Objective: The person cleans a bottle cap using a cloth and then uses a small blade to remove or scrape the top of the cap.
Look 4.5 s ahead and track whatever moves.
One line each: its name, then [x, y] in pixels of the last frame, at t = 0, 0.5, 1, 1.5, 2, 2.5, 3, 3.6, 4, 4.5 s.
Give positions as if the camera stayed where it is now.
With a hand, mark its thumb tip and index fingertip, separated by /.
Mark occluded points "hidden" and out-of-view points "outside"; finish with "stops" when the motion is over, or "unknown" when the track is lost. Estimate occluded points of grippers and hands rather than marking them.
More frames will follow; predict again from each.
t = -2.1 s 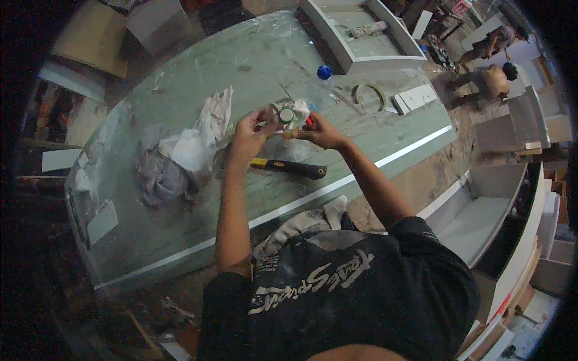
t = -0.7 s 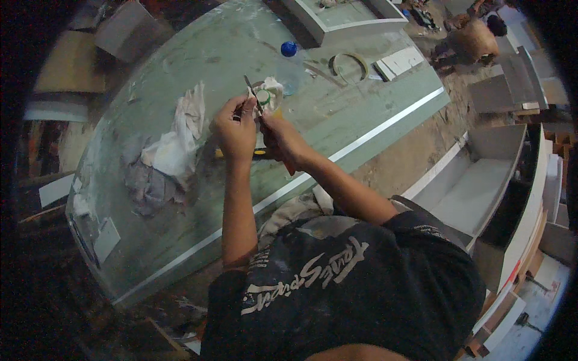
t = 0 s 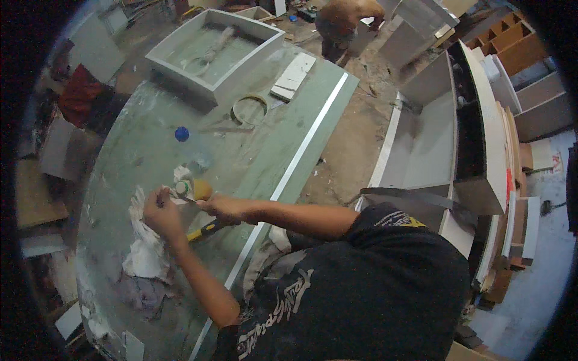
red-handled utility knife: [204, 206] [216, 209] [195, 210] [211, 214] [195, 210] [217, 209] [227, 212] [208, 216] [209, 224] [222, 213]
small green-capped bottle of yellow liquid: [193, 189] [179, 205] [187, 196] [197, 208] stops
small white cloth scrap: [179, 183] [155, 215] [167, 194] [153, 198] [148, 211] [146, 203] [154, 200] [150, 236] [151, 223] [146, 213]
left hand: [166, 191]/[162, 190] [152, 204]/[148, 205] [165, 191]/[161, 193] [153, 186]/[149, 188] [155, 194]/[152, 195] [152, 184]/[150, 184] [155, 188]/[154, 190] [156, 209]/[155, 205] [157, 196]/[156, 195] [150, 184]/[148, 186]
right hand: [197, 211]/[210, 216] [215, 205]/[231, 220] [185, 201]/[195, 220] [207, 212]/[216, 227] [196, 205]/[206, 222] [214, 209]/[228, 219] [226, 209]/[244, 218] [207, 204]/[220, 223] [207, 218]/[225, 229] [221, 211]/[240, 222]

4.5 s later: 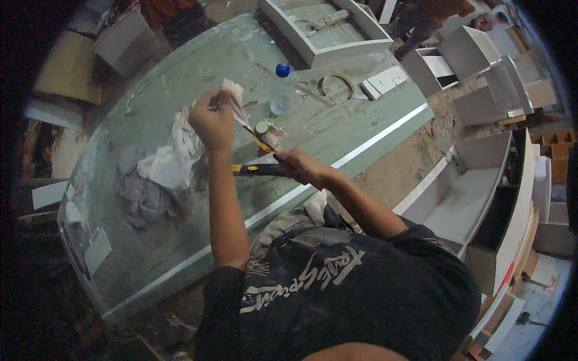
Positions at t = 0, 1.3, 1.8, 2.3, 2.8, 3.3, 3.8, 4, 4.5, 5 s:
red-handled utility knife: [275, 153] [318, 142] [299, 133] [282, 136] [272, 139] [271, 147] [295, 169] [301, 166] [321, 158] [316, 150]
small green-capped bottle of yellow liquid: [265, 136] [267, 133] [280, 128] [280, 128] [280, 128] [280, 128] [280, 128] [280, 128] [280, 128] [286, 125]
small white cloth scrap: [234, 97] [241, 132] stops
left hand: [229, 90]/[224, 92] [282, 134]/[259, 126] [260, 126]/[254, 121] [263, 124]/[260, 128] [260, 123]/[255, 126] [253, 123]/[250, 123] [207, 101]/[204, 99] [222, 122]/[212, 116] [267, 115]/[271, 111] [287, 124]/[265, 105]
right hand: [277, 150]/[287, 169] [318, 142]/[322, 157] [297, 135]/[300, 149] [286, 134]/[288, 152] [276, 133]/[281, 154] [274, 143]/[282, 165] [294, 172]/[306, 188] [303, 167]/[318, 182] [323, 158]/[330, 176] [317, 149]/[321, 167]

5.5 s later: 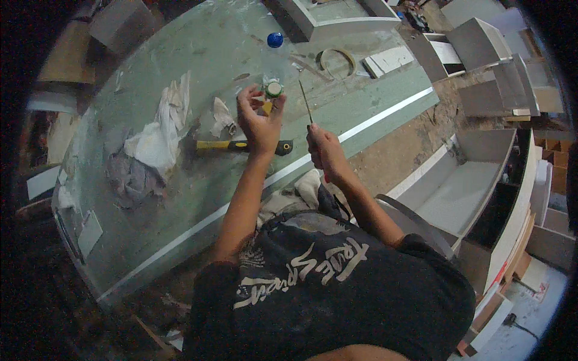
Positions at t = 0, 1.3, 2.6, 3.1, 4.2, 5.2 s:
red-handled utility knife: [312, 125] [268, 118] [318, 137] [316, 128] [274, 122] [266, 136]
small green-capped bottle of yellow liquid: [270, 98] [268, 102] [266, 104] [267, 106] [267, 111] [254, 120]
left hand: [279, 95]/[258, 88] [258, 102]/[241, 91] [275, 107]/[273, 77] [278, 108]/[260, 88] [258, 114]/[239, 102] [235, 115]/[222, 108]
right hand: [314, 126]/[316, 145] [272, 115]/[266, 131] [321, 135]/[325, 154] [319, 129]/[323, 148] [279, 121]/[283, 143] [267, 133]/[266, 153]

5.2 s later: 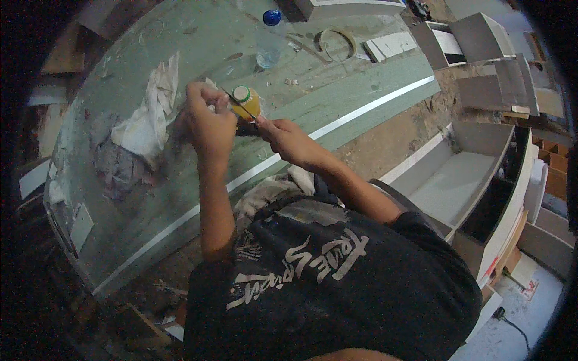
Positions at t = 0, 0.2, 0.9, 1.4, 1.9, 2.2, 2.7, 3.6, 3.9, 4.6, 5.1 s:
red-handled utility knife: [257, 121] [258, 123] [247, 119] [271, 137] [299, 143] [299, 139] [258, 125] [249, 124] [264, 151] [310, 139] [305, 132]
left hand: [224, 99]/[209, 91] [222, 99]/[211, 95] [225, 103]/[212, 106] [192, 99]/[186, 84] [238, 100]/[231, 88] [237, 106]/[227, 95] [232, 106]/[213, 104] [229, 105]/[216, 105] [185, 91]/[174, 92] [250, 105]/[251, 75] [247, 99]/[229, 73]
right hand: [259, 117]/[257, 138] [260, 121]/[264, 147] [251, 117]/[256, 145] [273, 136]/[285, 160] [301, 141]/[310, 160] [301, 139]/[307, 159] [260, 125]/[266, 147] [252, 122]/[257, 150] [261, 146]/[270, 167] [311, 136]/[318, 156] [308, 130]/[314, 149]

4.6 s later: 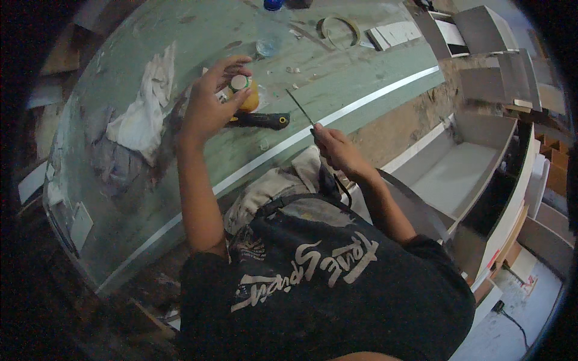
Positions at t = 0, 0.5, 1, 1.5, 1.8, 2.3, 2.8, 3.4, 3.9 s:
red-handled utility knife: [314, 128] [309, 120] [299, 114] [242, 112] [238, 107] [233, 107] [238, 115] [260, 117] [291, 111]
small green-capped bottle of yellow liquid: [244, 92] [236, 89] [231, 91] [225, 95] [225, 95] [225, 95] [225, 95] [225, 95] [229, 91]
left hand: [251, 92]/[252, 61] [248, 86]/[228, 59] [226, 89]/[203, 83] [218, 91]/[193, 93] [218, 94]/[194, 96] [215, 97]/[198, 93] [169, 79]/[158, 77] [242, 94]/[218, 83] [235, 92]/[224, 76]
right hand: [315, 125]/[322, 146] [313, 118]/[318, 138] [301, 115]/[308, 135] [247, 114]/[252, 132] [242, 105]/[243, 125] [235, 107]/[234, 124] [241, 114]/[243, 132] [264, 117]/[267, 136] [295, 111]/[297, 132]

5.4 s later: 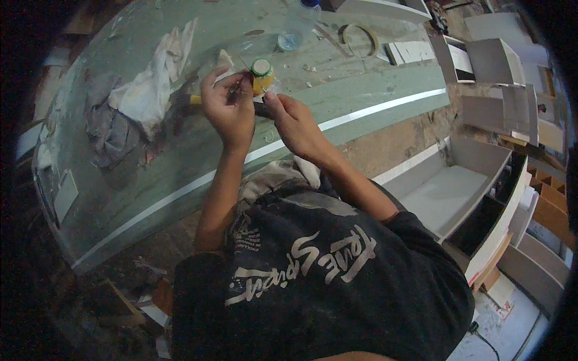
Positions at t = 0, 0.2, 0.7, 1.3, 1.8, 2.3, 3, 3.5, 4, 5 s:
red-handled utility knife: [266, 95] [263, 95] [261, 100] [278, 97] [305, 98] [296, 99] [297, 99] [299, 98] [280, 101] [280, 93]
left hand: [249, 79]/[229, 69] [243, 79]/[238, 69] [217, 74]/[214, 71] [256, 72]/[233, 56] [257, 75]/[236, 50] [259, 74]/[238, 62] [269, 76]/[251, 60] [263, 74]/[248, 64] [255, 81]/[238, 74] [263, 78]/[245, 64]
right hand: [269, 94]/[262, 108] [269, 94]/[259, 109] [267, 97]/[269, 125] [283, 97]/[279, 120] [310, 99]/[305, 121] [299, 100]/[298, 120] [302, 100]/[299, 119] [303, 98]/[300, 118] [283, 104]/[284, 121] [285, 89]/[291, 115]

